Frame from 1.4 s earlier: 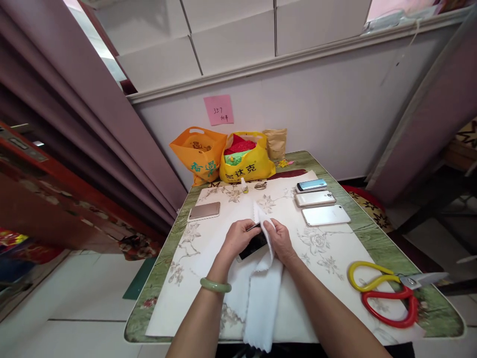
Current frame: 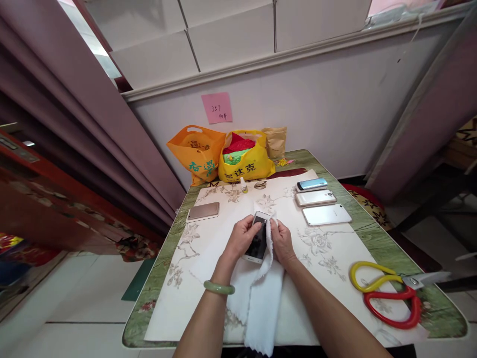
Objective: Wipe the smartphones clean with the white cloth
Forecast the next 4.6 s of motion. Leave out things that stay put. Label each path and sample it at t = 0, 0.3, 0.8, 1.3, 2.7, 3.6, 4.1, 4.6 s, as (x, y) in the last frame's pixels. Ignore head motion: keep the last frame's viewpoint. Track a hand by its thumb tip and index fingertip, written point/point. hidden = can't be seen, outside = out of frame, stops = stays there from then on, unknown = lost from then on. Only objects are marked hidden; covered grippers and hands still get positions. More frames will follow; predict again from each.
gold smartphone with white front: (258, 238) (257, 234) (245, 218) (253, 227) (257, 232) (263, 236) (247, 218) (254, 226)
left hand: (262, 224)/(261, 228) (258, 220)/(255, 228) (235, 211)/(240, 215) (233, 219)/(224, 212) (254, 222)/(251, 229) (262, 228)/(259, 234) (239, 214)/(240, 220) (258, 230)/(251, 230)
right hand: (271, 221)/(269, 230) (265, 224)/(264, 228) (262, 226)/(260, 229) (271, 220)/(267, 223) (266, 224)/(264, 230) (275, 220)/(271, 228) (259, 229)/(259, 238) (274, 218)/(271, 223)

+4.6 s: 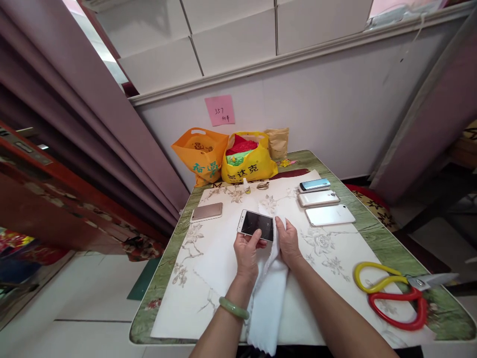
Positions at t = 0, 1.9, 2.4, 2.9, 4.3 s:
gold smartphone with white front: (257, 226) (263, 244) (249, 227) (249, 238) (253, 237)
white cloth: (269, 286) hidden (271, 288) hidden (285, 271)
left hand: (261, 230)/(254, 230) (258, 240)/(264, 237) (244, 223)/(241, 221) (252, 231)/(256, 231) (243, 226)/(261, 225)

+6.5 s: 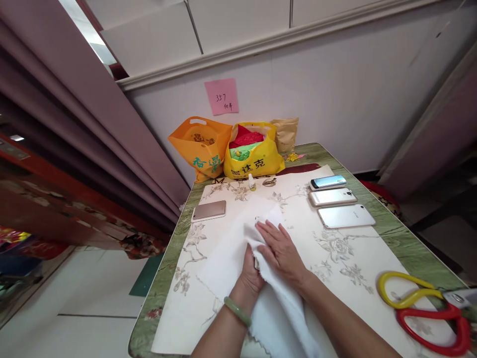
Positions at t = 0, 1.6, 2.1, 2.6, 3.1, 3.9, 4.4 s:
gold smartphone with white front: (256, 261) (255, 242) (256, 244) (258, 247) (249, 238) (257, 230) (260, 237)
white cloth: (280, 286) (283, 286) (277, 296) (283, 286) (283, 294) stops
left hand: (256, 238)/(268, 233) (247, 232)/(262, 224) unknown
right hand: (262, 245)/(256, 226) (270, 239)/(264, 228) (260, 262)/(250, 252) (267, 240)/(267, 222) (269, 247)/(264, 239) (259, 253)/(249, 240) (275, 239)/(267, 229)

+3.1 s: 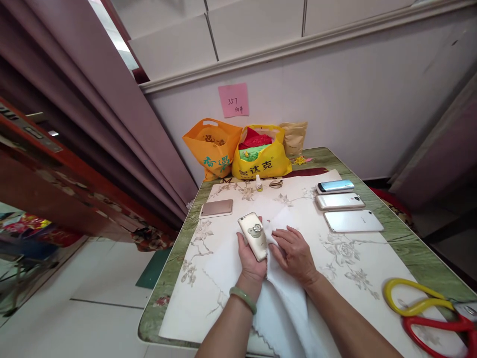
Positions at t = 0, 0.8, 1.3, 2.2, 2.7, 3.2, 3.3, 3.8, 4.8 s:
gold smartphone with white front: (255, 236) (263, 229) (266, 235) (280, 248) (281, 247) (269, 221) (270, 222) (275, 261) (287, 232)
white cloth: (287, 290) (285, 288) (287, 286) (295, 287) (294, 286) (289, 292) (289, 292) (290, 293) (284, 275)
left hand: (243, 230)/(258, 221) (260, 233)/(266, 224) (258, 228)/(274, 224) (273, 231)/(289, 237) (282, 237)/(284, 243) (262, 215)/(267, 218) (264, 217)/(269, 220) (281, 246)/(278, 257) (290, 232)/(284, 245)
right hand: (275, 245)/(270, 237) (265, 250)/(256, 237) (281, 238)/(274, 227) (286, 225)/(286, 226) (289, 223)/(287, 227) (284, 229)/(279, 232) (285, 228)/(280, 233) (286, 229)/(288, 238) (302, 216)/(293, 222)

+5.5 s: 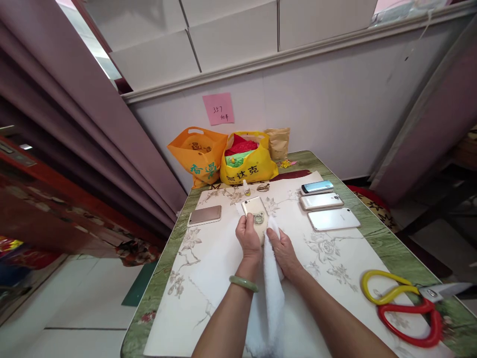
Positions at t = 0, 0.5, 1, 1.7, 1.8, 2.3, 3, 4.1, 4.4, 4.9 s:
gold smartphone with white front: (256, 218) (258, 227) (257, 244) (264, 241) (263, 239) (256, 222) (266, 246) (265, 238) (264, 235) (256, 224)
white cloth: (272, 284) (269, 284) (269, 289) (272, 283) (271, 282) (271, 274) (273, 275) (273, 255) (272, 258) (269, 262)
left hand: (250, 214)/(255, 222) (262, 235)/(262, 241) (258, 242)/(256, 246) (269, 228)/(266, 231) (266, 225)/(264, 229) (252, 214)/(252, 218) (265, 247)/(268, 252) (272, 237)/(268, 245) (264, 226)/(263, 231) (253, 220)/(250, 220)
right hand: (269, 229)/(264, 230) (277, 224)/(273, 226) (264, 236)/(263, 237) (272, 226)/(271, 227) (272, 226)/(269, 227) (270, 229)/(262, 228) (270, 234)/(268, 236) (271, 227)/(271, 231) (273, 227)/(267, 228) (272, 227)/(263, 229)

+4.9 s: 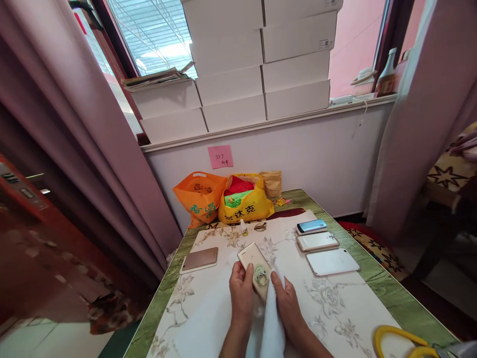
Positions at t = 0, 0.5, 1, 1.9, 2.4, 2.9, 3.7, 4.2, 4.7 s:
gold smartphone with white front: (257, 270) (249, 306) (259, 303) (241, 287) (250, 298) (248, 288) (250, 298) (244, 298) (248, 297)
white cloth: (272, 318) (275, 332) (277, 333) (271, 340) (272, 347) outside (279, 339) (277, 330) (276, 330)
left hand: (254, 264)/(251, 264) (247, 296)/(241, 277) (261, 328)/(259, 280) (235, 279)/(249, 273) (240, 284)/(258, 283) (237, 288)/(245, 278) (238, 283)/(253, 277) (232, 285)/(246, 275) (236, 282)/(252, 276)
right hand: (273, 273)/(264, 275) (263, 285)/(259, 284) (268, 278)/(267, 286) (294, 265)/(277, 266) (287, 281)/(285, 267) outside/(225, 321) (350, 283)/(354, 283) (271, 265)/(271, 263) (305, 331)/(297, 295)

